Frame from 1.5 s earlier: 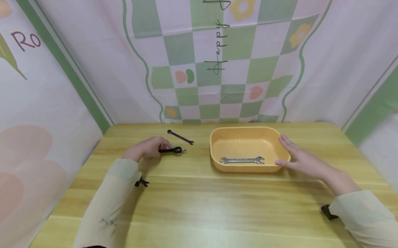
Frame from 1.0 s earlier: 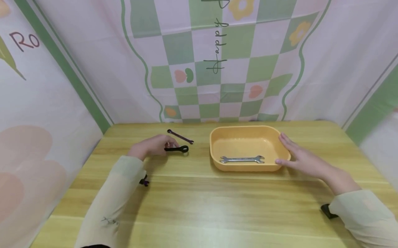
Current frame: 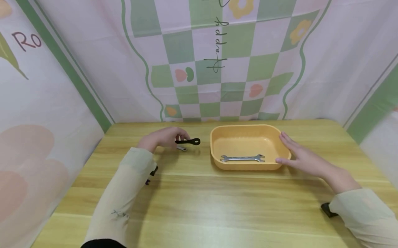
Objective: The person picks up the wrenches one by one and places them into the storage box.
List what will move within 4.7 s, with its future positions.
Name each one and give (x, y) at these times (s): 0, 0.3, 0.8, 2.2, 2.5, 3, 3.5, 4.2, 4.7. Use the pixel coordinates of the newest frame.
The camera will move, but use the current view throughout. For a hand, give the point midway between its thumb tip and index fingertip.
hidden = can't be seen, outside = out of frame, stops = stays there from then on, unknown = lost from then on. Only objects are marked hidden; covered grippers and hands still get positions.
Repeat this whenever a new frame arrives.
large black combination wrench: (174, 142) (177, 138) (184, 137) (211, 138) (216, 137) (224, 137) (233, 137) (246, 138) (250, 138)
left hand: (193, 144) (196, 142) (203, 140) (226, 139) (230, 138) (239, 139) (248, 138) (261, 139) (266, 140)

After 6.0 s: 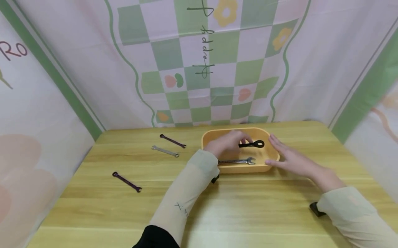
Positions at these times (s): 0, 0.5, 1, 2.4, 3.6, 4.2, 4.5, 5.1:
large black combination wrench: (238, 145) (238, 147) (236, 149) (233, 153) (235, 156) stops
left hand: (255, 147) (253, 148) (251, 150) (248, 152) (241, 154) (242, 151) (244, 150) (238, 147)

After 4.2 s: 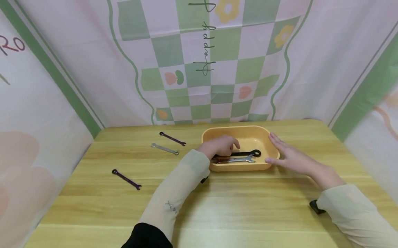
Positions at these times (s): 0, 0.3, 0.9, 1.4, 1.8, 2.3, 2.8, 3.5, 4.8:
left hand: (242, 150) (244, 148) (239, 145) (229, 137) (216, 133) (202, 138) (189, 143) (179, 149) (178, 151)

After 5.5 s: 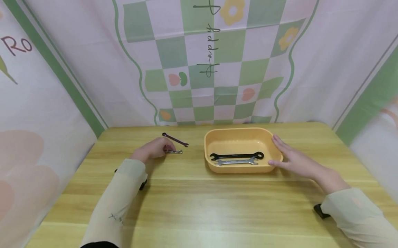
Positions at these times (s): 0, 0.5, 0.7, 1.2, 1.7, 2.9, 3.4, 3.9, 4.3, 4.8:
small silver combination wrench: (169, 152) (170, 151) (170, 151) (170, 151) (170, 150) (170, 150) (172, 147) (176, 147) (179, 146) (185, 144)
left hand: (178, 152) (178, 151) (179, 152) (178, 152) (179, 153) (178, 151) (182, 148) (185, 148) (188, 148) (193, 146)

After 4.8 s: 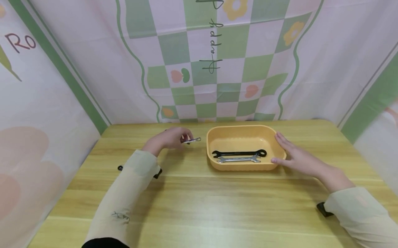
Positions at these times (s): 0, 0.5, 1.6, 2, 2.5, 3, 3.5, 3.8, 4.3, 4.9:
small silver combination wrench: (187, 141) (194, 140) (217, 139) (225, 140) (234, 140) (239, 143) (240, 144) (240, 147) stops
left hand: (195, 144) (202, 143) (224, 141) (233, 142) (241, 143) (247, 144) (248, 146) (248, 148) stops

